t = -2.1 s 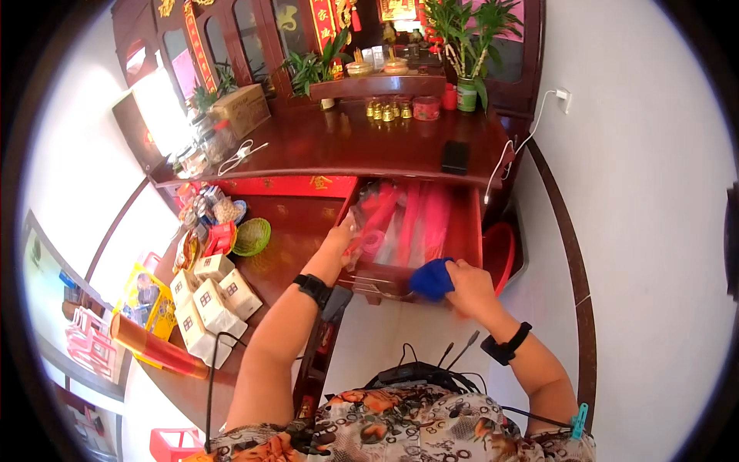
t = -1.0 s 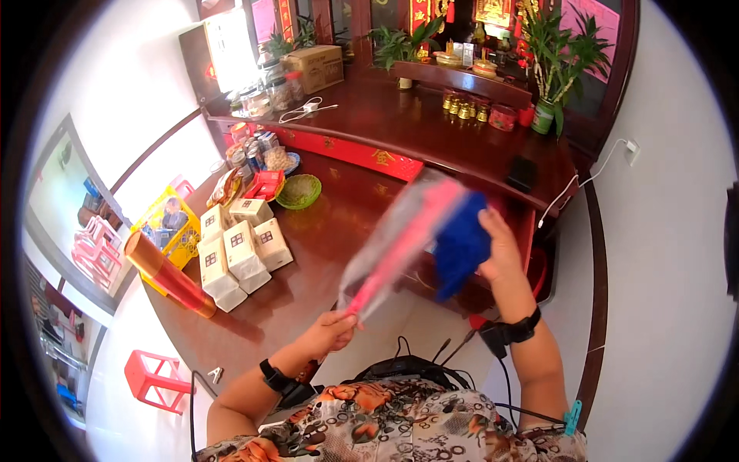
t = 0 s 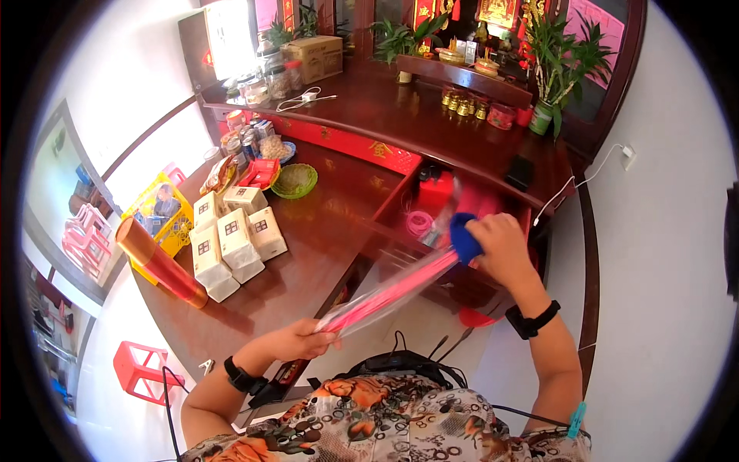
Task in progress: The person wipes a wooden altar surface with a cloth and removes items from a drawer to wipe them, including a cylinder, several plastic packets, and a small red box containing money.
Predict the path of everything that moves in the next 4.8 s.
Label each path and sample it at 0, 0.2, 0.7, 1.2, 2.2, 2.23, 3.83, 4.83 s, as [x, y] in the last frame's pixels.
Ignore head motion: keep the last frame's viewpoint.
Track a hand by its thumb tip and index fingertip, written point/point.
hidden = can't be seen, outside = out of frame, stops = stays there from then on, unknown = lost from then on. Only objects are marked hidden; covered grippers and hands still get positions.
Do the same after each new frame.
blue cloth: [464, 237] [510, 220] [388, 261] [408, 229] [504, 276] [502, 280] [487, 277] [449, 272]
clear packet of red incense sticks: [398, 289] [340, 236] [423, 182] [443, 173] [339, 228] stops
slim packet of red incense sticks: hidden hidden hidden hidden hidden hidden [430, 208] [391, 294]
left hand: [334, 335]/[336, 347] [308, 313]/[314, 324] [393, 282]/[397, 292] [387, 283]/[391, 291] [329, 252]/[310, 231] [336, 245]/[316, 220] [420, 200]/[422, 204] [330, 332]/[350, 308]
right hand: [480, 247]/[475, 224] [514, 221]/[514, 205] [396, 233]/[392, 221] [423, 200]/[421, 194] [490, 262]/[501, 263] [492, 266]/[503, 267] [478, 267]/[488, 266] [467, 260]/[455, 249]

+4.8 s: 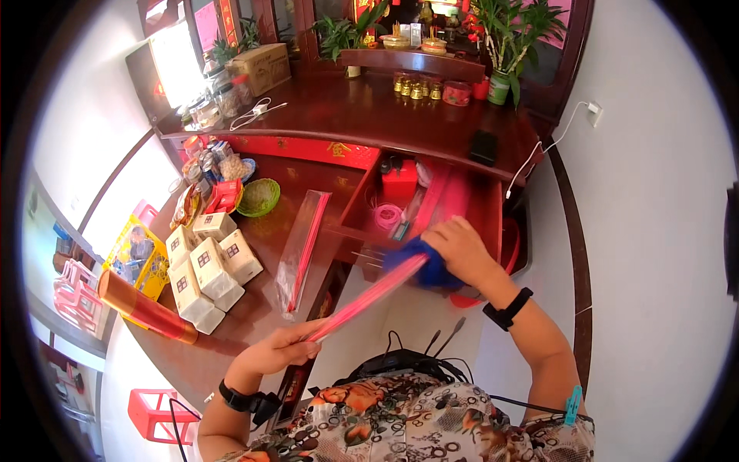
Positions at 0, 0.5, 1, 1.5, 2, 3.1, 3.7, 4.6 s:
blue cloth: [425, 263] [433, 203] [469, 209] [450, 191] [429, 205] [391, 300] [486, 264] [466, 264]
slim packet of red incense sticks: [369, 297] [368, 201] [373, 212] [409, 220] [416, 197] [284, 225] [285, 255] [285, 255]
left hand: [314, 347]/[330, 320] [328, 303]/[324, 266] [337, 311]/[334, 278] [358, 319]/[366, 288] [367, 304]/[374, 272] [280, 200]/[293, 207] [343, 215]/[328, 189] [401, 244]/[399, 236]
right hand: [441, 247]/[426, 239] [450, 187]/[427, 180] [489, 178]/[460, 177] [462, 163]/[442, 160] [433, 179]/[414, 176] [384, 294]/[370, 288] [488, 255]/[492, 237] [475, 262]/[476, 247]

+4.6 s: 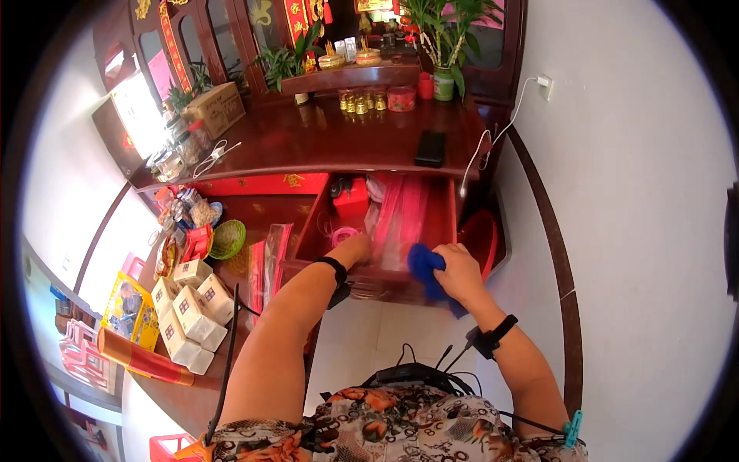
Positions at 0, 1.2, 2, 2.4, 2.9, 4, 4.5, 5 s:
blue cloth: [428, 271] [433, 193] [358, 292] [294, 305] [357, 240] [279, 263] [294, 300] [318, 351]
wide packet of pink incense sticks: [385, 219] [316, 267] [254, 289] [315, 258] [312, 331] [290, 267] [269, 270] [219, 285]
left hand: [369, 261]/[366, 252] [314, 322]/[313, 301] [267, 343]/[264, 321] [315, 348]/[320, 332] [295, 390]/[301, 373] [296, 349]/[298, 326] [265, 306]/[279, 298] [221, 269]/[240, 268]
right hand: [438, 268]/[436, 253] [448, 195]/[446, 183] [349, 253]/[346, 264] [316, 264]/[308, 265] [366, 185]/[346, 191] [286, 240]/[278, 245] [287, 301]/[282, 302] [311, 347]/[304, 344]

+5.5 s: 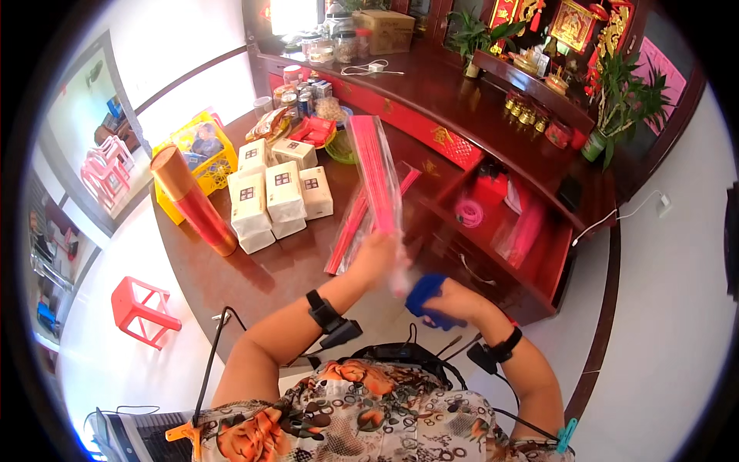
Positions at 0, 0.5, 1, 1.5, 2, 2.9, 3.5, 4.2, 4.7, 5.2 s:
blue cloth: [427, 299] [548, 285] [530, 287] [524, 282] [522, 281] [505, 266] [488, 226] [499, 229] [439, 260] [411, 299]
wide packet of pink incense sticks: [379, 194] [351, 214] stops
packet of pink incense sticks: [522, 231] [522, 231] [522, 231] [522, 231] [517, 233] [480, 204] [425, 271] [437, 268] [482, 195] [354, 171]
left hand: [395, 231]/[402, 232] [342, 227]/[333, 210] [509, 254]/[514, 240] [500, 271]/[492, 261] [499, 261]/[496, 244] [433, 242]/[444, 244] [362, 315]/[371, 309] [369, 312]/[377, 307] [398, 270]/[404, 265] [377, 179]/[394, 192]
right hand: [422, 300]/[418, 297] [544, 270]/[544, 264] [528, 282]/[535, 281] [524, 282]/[528, 280] [521, 282]/[527, 282] [514, 249]/[504, 243] [499, 204]/[494, 198] [510, 206]/[500, 200] [449, 230]/[440, 228] [406, 275]/[397, 270]

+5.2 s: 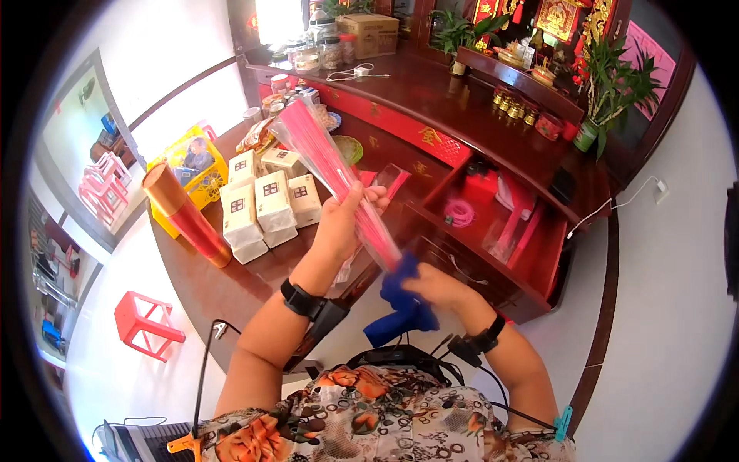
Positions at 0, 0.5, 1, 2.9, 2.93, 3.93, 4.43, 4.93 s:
blue cloth: [402, 303] [417, 300] [541, 292] [525, 283] [525, 284] [490, 252] [489, 242] [471, 241]
packet of pink incense sticks: [337, 179] [348, 173] [338, 221] stops
wide clear packet of pink incense sticks: hidden hidden [513, 234] [494, 230] [491, 234] [431, 277] [402, 172] [469, 232]
left hand: [360, 185]/[378, 197] [376, 209]/[386, 215] [341, 223]/[332, 211] [463, 229]/[461, 234] [460, 240]/[457, 245] [375, 320]/[373, 326] [358, 261]/[362, 263] [396, 304]/[401, 301]
right hand: [396, 279]/[387, 274] [415, 288]/[409, 286] [541, 262]/[542, 263] [527, 272]/[533, 274] [529, 271]/[534, 273] [514, 215]/[503, 212] [520, 208]/[490, 199] [486, 205]/[484, 196]

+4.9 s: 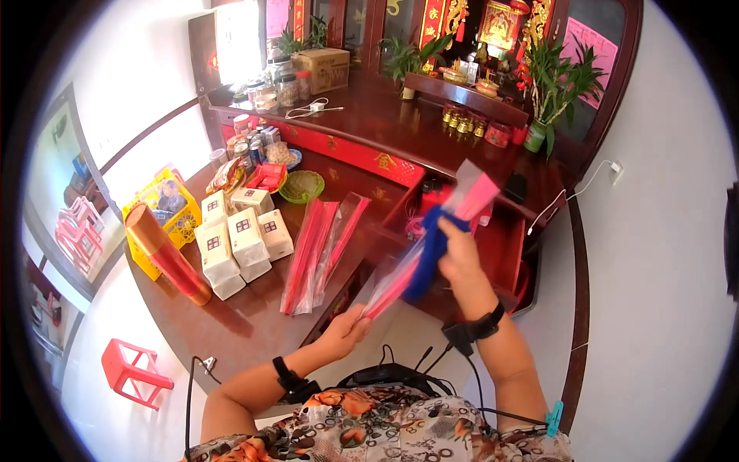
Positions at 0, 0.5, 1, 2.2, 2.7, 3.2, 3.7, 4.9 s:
blue cloth: [430, 251] [437, 239] [392, 294] [498, 280] [487, 291] [477, 286] [477, 289] [415, 287]
wide clear packet of pink incense sticks: [425, 243] [417, 245] [402, 187] [311, 242] stops
thin packet of pink incense sticks: hidden hidden [468, 234] [468, 234] [468, 234] [459, 227] [439, 221] [421, 237]
left hand: [369, 319]/[373, 316] [365, 325]/[366, 328] [370, 292]/[375, 281] [313, 252]/[303, 250] [461, 246]/[462, 228] [449, 266]/[445, 257] [438, 220]/[433, 225] [397, 282]/[402, 285]
right hand: [438, 216]/[435, 208] [439, 212]/[433, 206] [390, 272]/[382, 265] [499, 256]/[496, 250] [486, 278]/[494, 278] [478, 281]/[484, 280] [477, 278]/[484, 277] [401, 278]/[397, 278]

